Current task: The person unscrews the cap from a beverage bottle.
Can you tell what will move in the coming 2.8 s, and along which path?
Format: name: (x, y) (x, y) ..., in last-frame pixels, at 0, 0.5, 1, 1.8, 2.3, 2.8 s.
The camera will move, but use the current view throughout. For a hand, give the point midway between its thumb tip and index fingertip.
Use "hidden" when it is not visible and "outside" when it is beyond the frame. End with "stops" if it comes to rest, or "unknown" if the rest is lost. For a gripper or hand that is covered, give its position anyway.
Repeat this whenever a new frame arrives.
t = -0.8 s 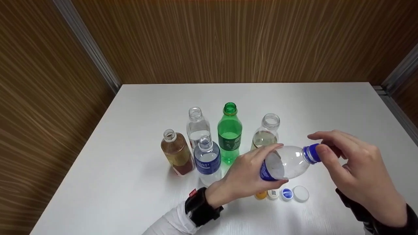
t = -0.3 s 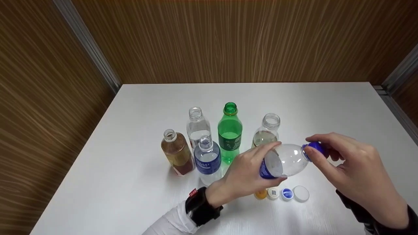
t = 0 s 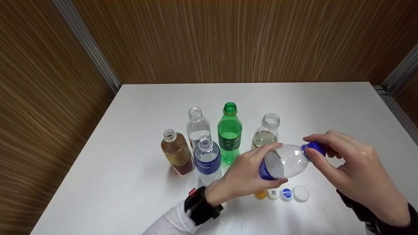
clear plastic bottle with blue label and blue neck ring: (279, 164) (277, 164) (271, 157) stops
solid blue bottle cap: (315, 149) (319, 148) (319, 142) (290, 171) stops
left hand: (287, 160) (288, 161) (282, 152) (279, 150) stops
right hand: (309, 148) (311, 143) (315, 141) (287, 169) (288, 171) (289, 166)

